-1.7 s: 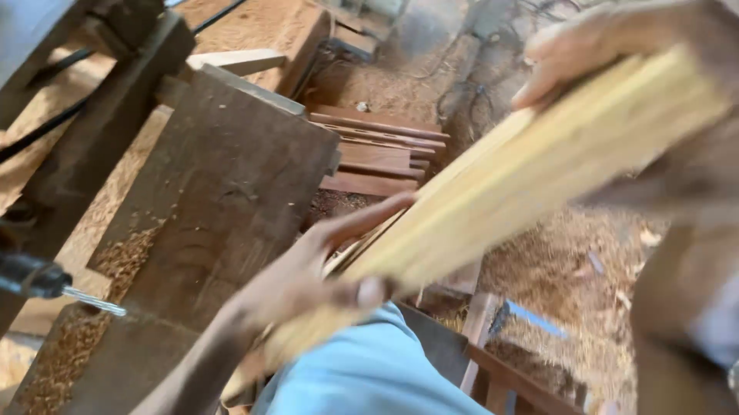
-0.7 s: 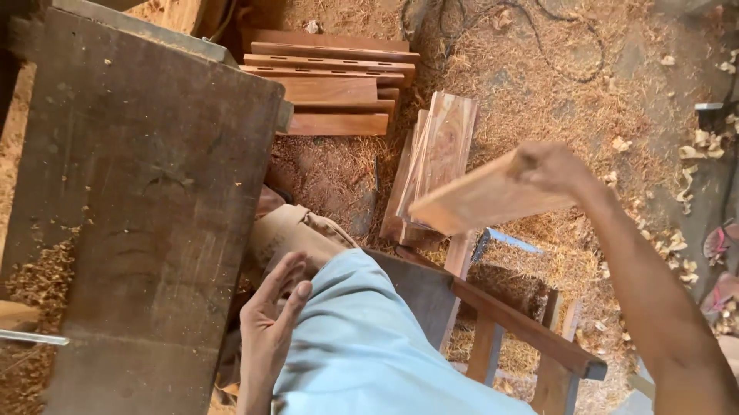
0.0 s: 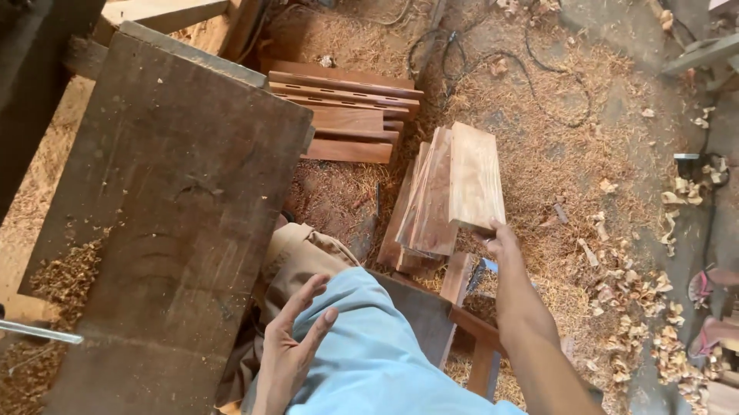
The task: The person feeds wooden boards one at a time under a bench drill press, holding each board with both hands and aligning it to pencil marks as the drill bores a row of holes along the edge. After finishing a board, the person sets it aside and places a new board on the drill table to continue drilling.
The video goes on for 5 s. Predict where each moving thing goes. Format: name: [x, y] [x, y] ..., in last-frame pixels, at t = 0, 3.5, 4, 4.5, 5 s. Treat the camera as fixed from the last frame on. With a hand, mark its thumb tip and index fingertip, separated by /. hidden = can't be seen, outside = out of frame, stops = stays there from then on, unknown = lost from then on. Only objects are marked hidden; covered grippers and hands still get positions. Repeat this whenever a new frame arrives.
pale wooden board: [476, 176] hidden outside stops
right hand: [497, 216]/[494, 221] outside outside [245, 239]/[250, 196] [184, 388]/[134, 320]

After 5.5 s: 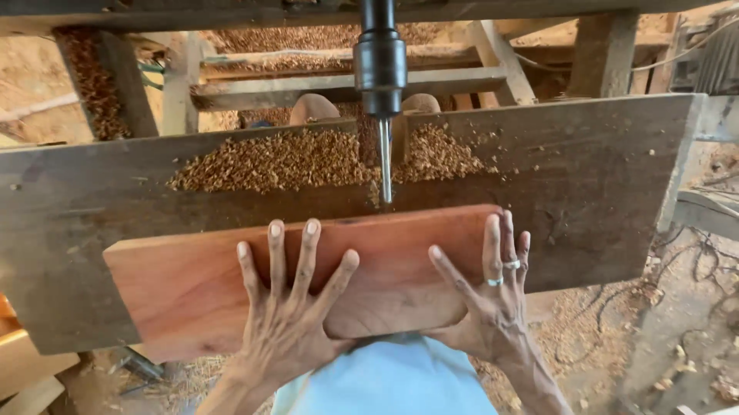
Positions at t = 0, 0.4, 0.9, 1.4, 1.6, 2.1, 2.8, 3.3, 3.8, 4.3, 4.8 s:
wide reddish-brown wooden board: [318, 280] [309, 270] [304, 264] [304, 262] [304, 261] [304, 261] [304, 258] stops
left hand: [373, 346]/[353, 252] [362, 315]/[345, 238] [360, 308]/[345, 232] [362, 301]/[347, 229] [358, 304]/[347, 230] [359, 304]/[347, 230] [361, 304]/[349, 229] [363, 301]/[349, 227] [362, 300]/[349, 226] [359, 304]/[347, 222] [362, 302]/[346, 218]
right hand: [411, 335]/[434, 251] [417, 320]/[425, 251] [416, 311]/[424, 242] [418, 315]/[425, 242] [417, 313]/[424, 241] [415, 315]/[426, 241] [405, 305]/[420, 233] [406, 310]/[420, 233] [408, 305]/[420, 232] stops

